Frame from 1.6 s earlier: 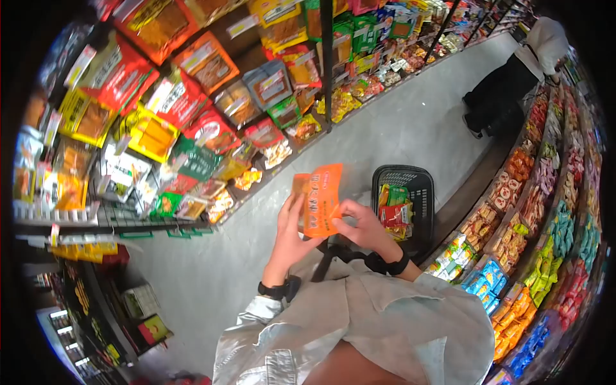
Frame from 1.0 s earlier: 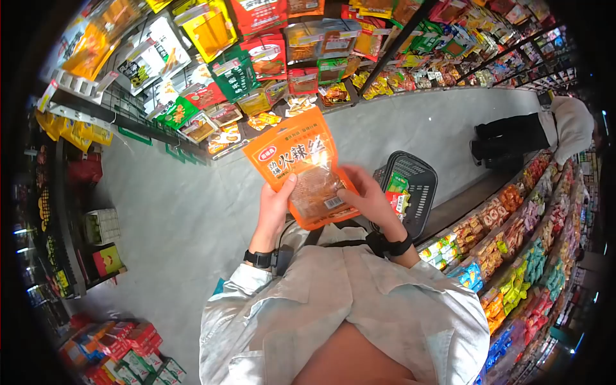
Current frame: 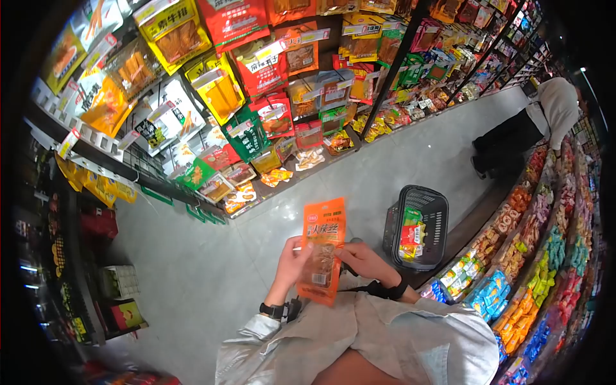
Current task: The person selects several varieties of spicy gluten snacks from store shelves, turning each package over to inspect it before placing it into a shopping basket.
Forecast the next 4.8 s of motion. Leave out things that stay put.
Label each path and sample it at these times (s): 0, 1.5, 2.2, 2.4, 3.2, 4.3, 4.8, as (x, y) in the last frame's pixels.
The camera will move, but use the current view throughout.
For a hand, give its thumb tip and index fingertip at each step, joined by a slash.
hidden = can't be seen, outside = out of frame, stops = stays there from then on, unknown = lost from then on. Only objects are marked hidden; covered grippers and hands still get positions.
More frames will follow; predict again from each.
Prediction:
orange spicy strip snack packet: (322, 250) (386, 148) (346, 113) (346, 101) (357, 94) (316, 65) (315, 67)
left hand: (310, 245)/(306, 239) (376, 153)/(381, 153) (339, 116)/(339, 115) (344, 104)/(344, 106) (359, 95)/(352, 100) (308, 63)/(305, 66) (307, 67)/(304, 68)
right hand: (339, 252)/(338, 257) (407, 164)/(403, 150) (370, 118)/(366, 114) (372, 106)/(366, 104) (365, 82)/(356, 81) (329, 60)/(325, 55) (326, 58)/(322, 54)

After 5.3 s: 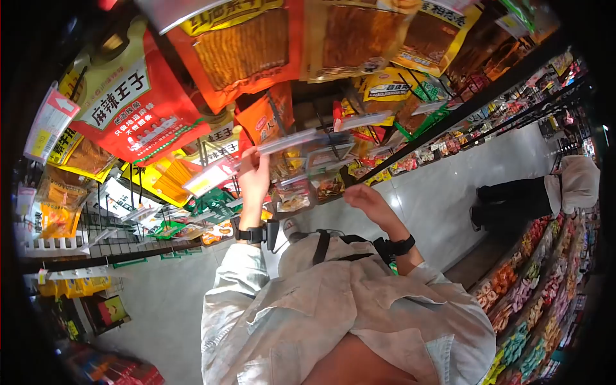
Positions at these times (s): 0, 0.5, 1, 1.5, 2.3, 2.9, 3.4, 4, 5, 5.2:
red crown-topped snack packet: (392, 298) (392, 298) (392, 298) (392, 298) (400, 289) (403, 289) (427, 305) (412, 334) (415, 349) (413, 351)
left hand: (266, 154)/(259, 151) (269, 292)/(269, 292) (268, 282)/(269, 282) (261, 321)/(262, 320) (293, 367)/(287, 367) (303, 367)/(297, 366) (292, 365)/(289, 362) (286, 344)/(284, 341) (398, 360)/(394, 353) (387, 352)/(383, 348)
right hand: (351, 199)/(348, 192) (381, 279)/(380, 279) (373, 302)/(370, 302) (363, 345)/(361, 345) (389, 296)/(386, 296) (389, 295)/(388, 296) (408, 310)/(409, 306) (403, 326)/(401, 326) (401, 337)/(393, 333) (391, 315)/(386, 312)

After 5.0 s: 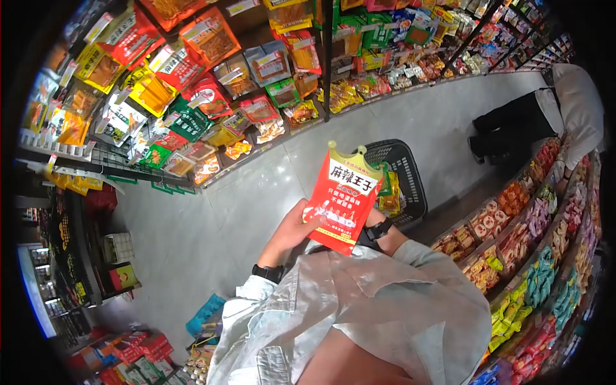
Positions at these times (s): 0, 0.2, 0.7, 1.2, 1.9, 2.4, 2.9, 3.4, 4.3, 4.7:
red crown-topped snack packet: (343, 200) (324, 196) (292, 191) (281, 167) (205, 159) (218, 161) (234, 136) (256, 132) (229, 142) (169, 152)
black plastic shopping basket: (393, 183) (393, 183) (385, 176) (386, 194) (385, 180) stops
left hand: (323, 218)/(320, 211) (310, 209)/(307, 205) (271, 215)/(267, 216) (263, 194)/(259, 193) (198, 185)/(194, 176) (201, 186)/(204, 174) (223, 157)/(224, 152) (246, 150)/(243, 146) (214, 156)/(216, 160) (165, 155)/(175, 151)
right hand: (334, 196)/(325, 193) (341, 195)/(338, 195) (371, 214)/(379, 212) (358, 231)/(359, 235) (258, 175)/(259, 170) (224, 175)/(222, 167) (244, 145)/(242, 142) (269, 138)/(266, 136) (220, 143)/(221, 132) (156, 167)/(156, 157)

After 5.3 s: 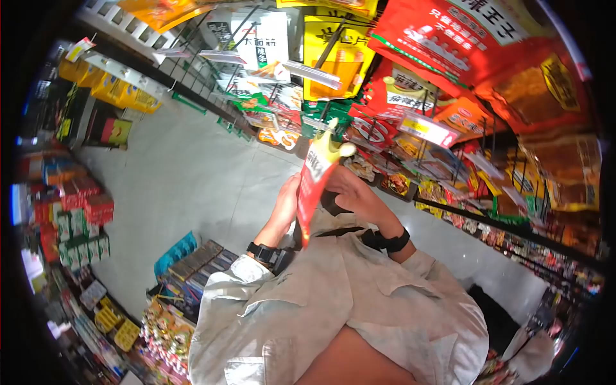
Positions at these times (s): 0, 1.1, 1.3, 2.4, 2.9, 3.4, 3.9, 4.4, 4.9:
red crown-topped snack packet: (316, 181) (307, 246) (313, 259) (402, 321) (383, 309) (295, 309) (243, 297) (233, 251) (253, 201)
left hand: (298, 178)/(311, 181) (282, 252)/(294, 246) (295, 256)/(304, 243) (394, 320)/(392, 313) (373, 315)/(375, 308) (281, 312)/(287, 305) (236, 302)/(241, 296) (239, 279)/(234, 265) (233, 230)/(235, 215)
right hand: (333, 196)/(325, 170) (323, 251)/(320, 239) (317, 270)/(320, 253) (415, 318)/(415, 310) (394, 321)/(392, 311) (316, 325)/(310, 318) (263, 314)/(262, 305) (240, 278)/(240, 239) (254, 198)/(251, 192)

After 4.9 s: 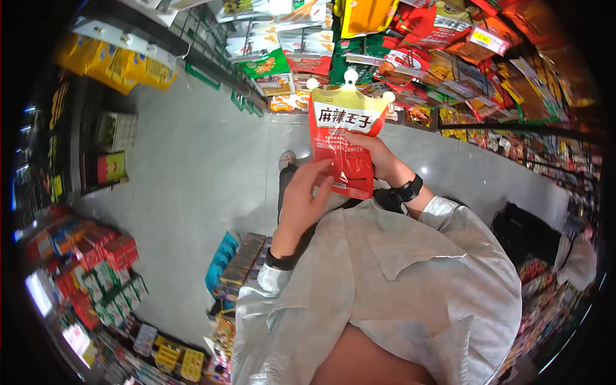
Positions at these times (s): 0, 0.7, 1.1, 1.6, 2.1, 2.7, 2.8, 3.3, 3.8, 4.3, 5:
red crown-topped snack packet: (346, 138) (364, 173) (413, 215) (439, 222) (455, 172) (454, 112) (454, 117) (456, 163) (448, 144) (399, 118) (412, 88)
left hand: (329, 182)/(328, 162) (315, 184)/(317, 177) (382, 222)/(381, 214) (427, 237)/(445, 203) (457, 172)/(470, 138) (454, 113)/(448, 84) (454, 121)/(447, 91) (454, 172)/(450, 153) (447, 156)/(443, 138) (392, 128)/(380, 108) (412, 92)/(412, 85)
right hand: (347, 133)/(334, 131) (371, 181)/(366, 165) (423, 226)/(420, 212) (445, 227)/(443, 217) (463, 174)/(459, 166) (464, 124)/(458, 114) (466, 129)/(460, 118) (467, 174)/(460, 164) (452, 174)/(443, 165) (410, 144)/(406, 141) (438, 97)/(442, 86)

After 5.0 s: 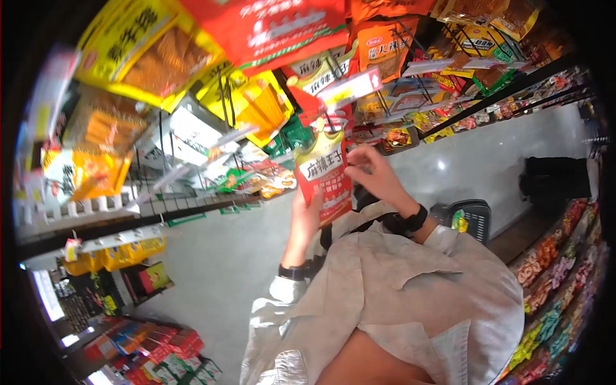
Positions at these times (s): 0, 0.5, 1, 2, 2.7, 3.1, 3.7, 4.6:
red crown-topped snack packet: (325, 175) (346, 144) (346, 135) (335, 123) (319, 87) (328, 86) stops
black plastic shopping basket: (466, 220) (466, 220) (466, 220) (466, 220) (466, 220) (466, 220) (466, 220) (470, 236)
left hand: (319, 188)/(320, 177) (343, 154)/(340, 147) (343, 141)/(337, 133) (325, 133)/(328, 131) (314, 97)/(308, 91) (319, 182)/(318, 180) (345, 226)/(345, 226) (403, 265)/(403, 235)
right hand: (347, 176)/(349, 158) (363, 107)/(354, 91) (363, 102)/(356, 83) (345, 88)/(345, 76) (382, 140)/(385, 132) (436, 240)/(437, 235) (425, 296)/(423, 295) (444, 249)/(441, 252)

